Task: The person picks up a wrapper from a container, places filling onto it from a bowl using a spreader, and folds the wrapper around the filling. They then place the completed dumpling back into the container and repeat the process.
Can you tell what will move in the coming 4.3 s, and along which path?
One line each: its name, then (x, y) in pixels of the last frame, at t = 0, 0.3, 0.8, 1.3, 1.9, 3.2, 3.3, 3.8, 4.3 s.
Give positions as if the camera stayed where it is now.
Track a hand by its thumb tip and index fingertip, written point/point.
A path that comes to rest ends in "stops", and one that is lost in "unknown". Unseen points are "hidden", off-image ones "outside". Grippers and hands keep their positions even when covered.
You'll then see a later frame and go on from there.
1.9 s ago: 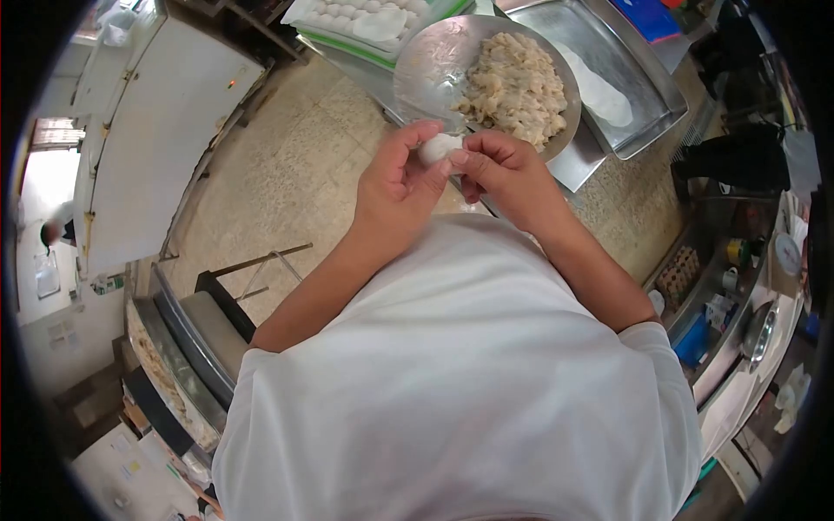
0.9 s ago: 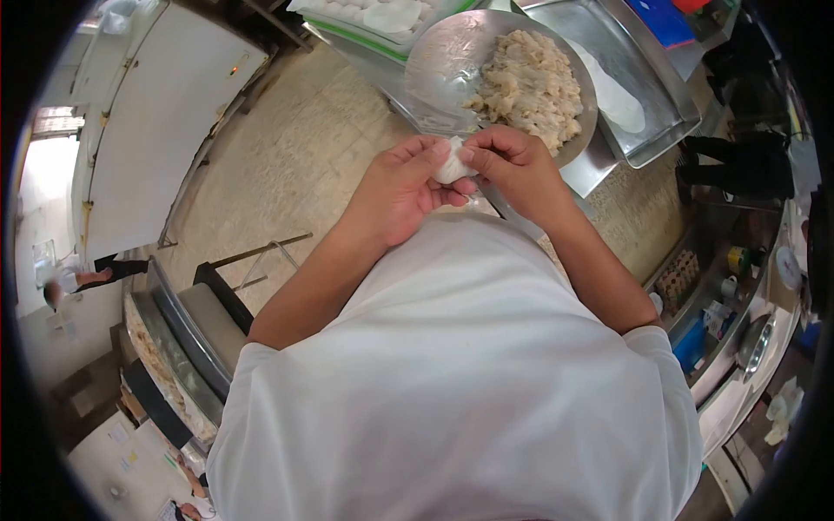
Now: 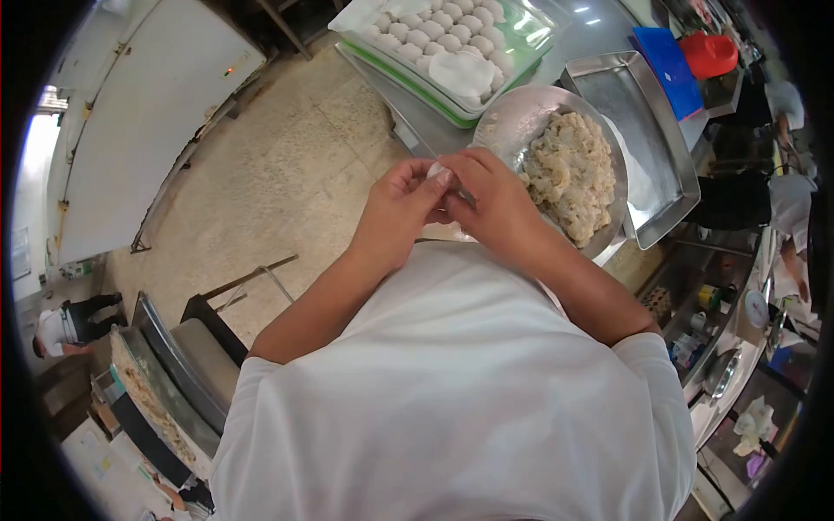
white pleated dumpling: (438, 173) (497, 52) (505, 45) (476, 26) (476, 26) hidden hidden hidden hidden
round white dumpling wrapper: (461, 73) (461, 73) (461, 73) (461, 73) (453, 71) (495, 287) (490, 285) (483, 247) (459, 259)
flat metal spreader: (558, 313) (558, 313) (558, 313) (558, 313) (558, 313) (579, 268) stops
left hand: (439, 170)/(447, 166) (398, 139)/(408, 141) (367, 132)/(379, 137) (356, 128)/(366, 134) (354, 142)/(365, 148) (510, 280)/(512, 276) (505, 279)/(505, 275) (497, 258)/(485, 258) (471, 245)/(474, 240)
right hand: (450, 194)/(445, 153) (501, 55)/(508, 38) (513, 44)/(511, 37) (493, 48)/(507, 48) (473, 54)/(477, 51) (587, 279)/(586, 267) (593, 281)/(589, 274) (590, 288)/(583, 270) (588, 281)/(579, 263)

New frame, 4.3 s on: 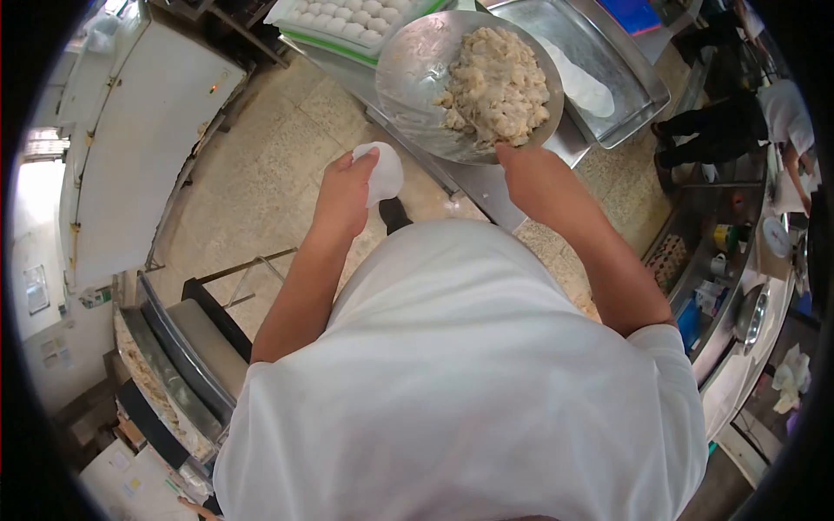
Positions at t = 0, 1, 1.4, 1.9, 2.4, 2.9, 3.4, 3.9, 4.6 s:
round white dumpling wrapper: (379, 172) (402, 160) (409, 144) (417, 145) (409, 148) (409, 145) (415, 150) (417, 142) (414, 139)
flat metal spreader: (489, 142) (461, 191) (472, 178) (476, 177) (469, 177) (477, 185) (469, 171) (471, 171) (484, 167)
left hand: (374, 146)/(385, 147) (372, 131)/(405, 127) (380, 111)/(414, 111) (391, 104)/(425, 107) (385, 106)/(416, 110) (382, 102)/(418, 110) (385, 109)/(421, 107) (386, 104)/(429, 106) (386, 98)/(425, 104)
right hand: (518, 164)/(506, 151) (513, 220)/(491, 198) (531, 214)/(513, 191) (528, 214)/(510, 190) (528, 216)/(507, 191) (528, 218)/(507, 200) (525, 217)/(507, 190) (522, 219)/(508, 190) (535, 214)/(518, 189)

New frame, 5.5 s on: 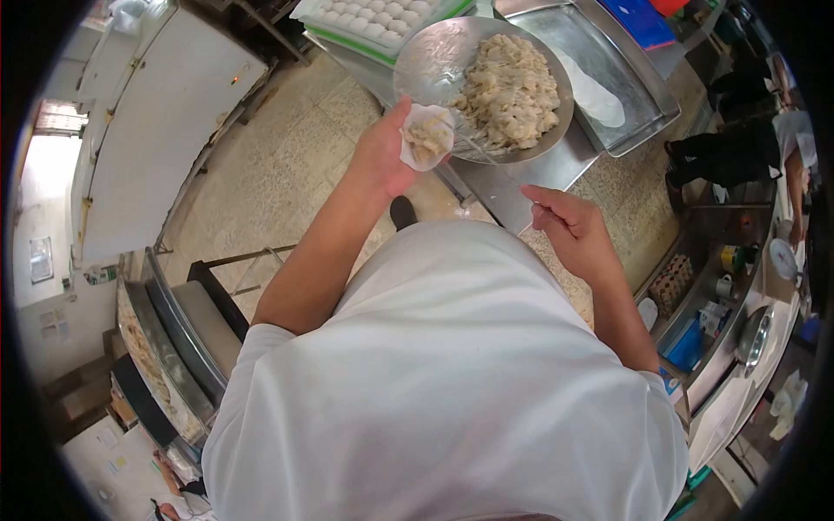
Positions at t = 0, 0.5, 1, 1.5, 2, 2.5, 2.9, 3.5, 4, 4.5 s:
round white dumpling wrapper: (426, 135) (420, 136) (447, 137) (452, 139) (458, 149) (460, 155) (458, 155) (458, 163) (458, 174) (458, 176)
flat metal spreader: (493, 164) (470, 167) (498, 137) (496, 128) stops
left hand: (401, 97)/(433, 103) (394, 98)/(427, 101) (417, 91)/(462, 105) (421, 96)/(464, 104) (440, 113)/(468, 123) (472, 173)/(480, 148) (464, 155)/(470, 147) (465, 158)/(470, 151) (462, 168)/(464, 160) (461, 170)/(466, 168)
right hand: (539, 214)/(524, 189) (529, 215)/(515, 192) (515, 167)/(520, 153) (472, 164)/(478, 151) (483, 157)/(484, 150) (487, 160)/(484, 166) (486, 165)/(483, 163) (483, 169)/(480, 162) (479, 175)/(477, 168) (477, 181)/(472, 173)

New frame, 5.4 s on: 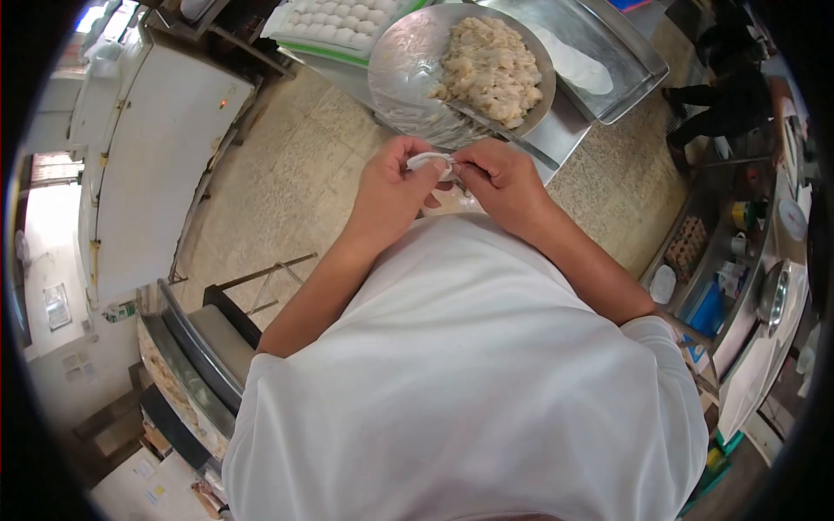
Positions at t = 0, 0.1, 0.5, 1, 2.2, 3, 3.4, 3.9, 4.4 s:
round white dumpling wrapper: (433, 164) (433, 167) (440, 162) (436, 161) (398, 142) (414, 153) (425, 161) (426, 160) (423, 148)
left hand: (440, 157)/(444, 150) (441, 160)/(443, 153) (450, 161)/(450, 154) (443, 163)/(446, 154) (400, 143)/(407, 135) (393, 128)/(426, 136) (403, 139)/(430, 145) (407, 140)/(433, 146) (411, 136)/(429, 131)
right hand: (464, 167)/(457, 159) (464, 168)/(459, 161) (468, 167)/(465, 159) (462, 163)/(455, 151) (420, 141)/(416, 137) (432, 144)/(423, 139) (447, 151)/(432, 147) (438, 152)/(428, 146) (458, 120)/(454, 133)

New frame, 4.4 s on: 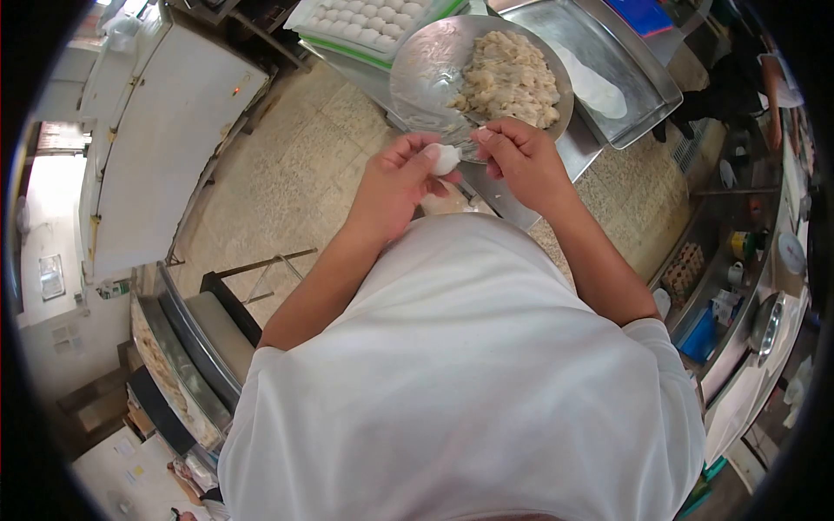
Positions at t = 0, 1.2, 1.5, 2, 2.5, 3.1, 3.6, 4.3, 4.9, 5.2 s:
round white dumpling wrapper: (443, 159) (439, 179) (427, 179) (414, 155) (385, 109) (380, 28) outside hidden hidden hidden
left hand: (432, 146)/(450, 143) (420, 167)/(442, 165) (415, 163)/(433, 163) (405, 138)/(421, 140) (367, 96)/(393, 99) (314, 81)/(336, 82) (292, 103)/(307, 105) (280, 113)/(293, 114) (277, 126)/(289, 127) (284, 127)/(297, 130)
right hand: (480, 135)/(474, 147) (460, 163)/(453, 168) (441, 163)/(440, 168) (423, 134)/(427, 145) (398, 118)/(394, 94) (378, 23)/(387, 20) outside outside outside outside

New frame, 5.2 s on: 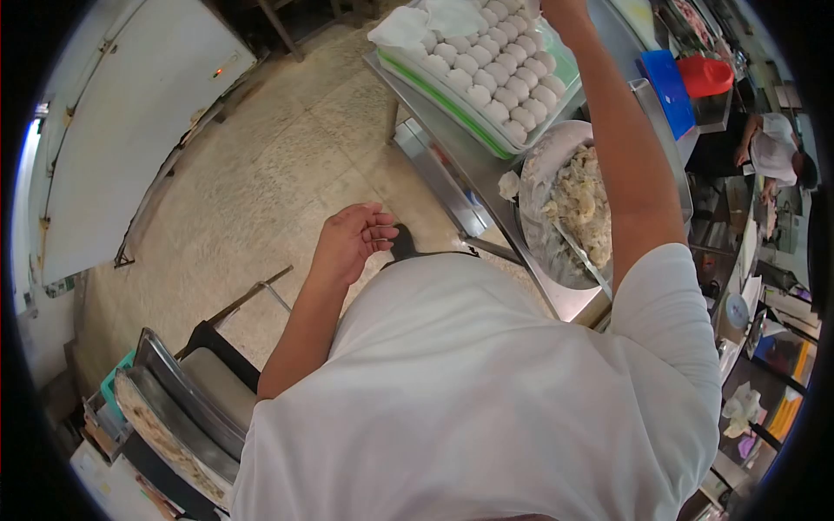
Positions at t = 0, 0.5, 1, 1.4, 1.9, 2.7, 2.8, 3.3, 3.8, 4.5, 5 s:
round white dumpling wrapper: (532, 7) (600, 121) (570, 302) (597, 342) (581, 335) (546, 302) (539, 305) (528, 304) (526, 304) (515, 286) (532, 282)
flat metal spreader: (584, 259) (584, 259) (584, 259) (584, 259) (547, 212) (528, 198) (529, 197) (523, 197) (520, 194) (533, 198) (526, 199)
left hand: (367, 201)/(380, 205) (461, 215)/(474, 221) (569, 286)/(575, 271) (600, 337)/(603, 317) (583, 330)/(583, 313) (544, 293)/(545, 283) (535, 290)/(538, 280) (524, 286)/(529, 277) (526, 284)/(529, 276) (514, 262)/(517, 259) (539, 248)/(541, 247)
right hand: outside (613, 106)/(603, 92) (628, 289)/(625, 276) (612, 331)/(603, 320) (623, 309)/(626, 297) (605, 288)/(598, 276) (610, 292)/(602, 278) (608, 293)/(596, 272) (599, 294)/(591, 282) (608, 294)/(599, 278) (606, 293)/(598, 275)

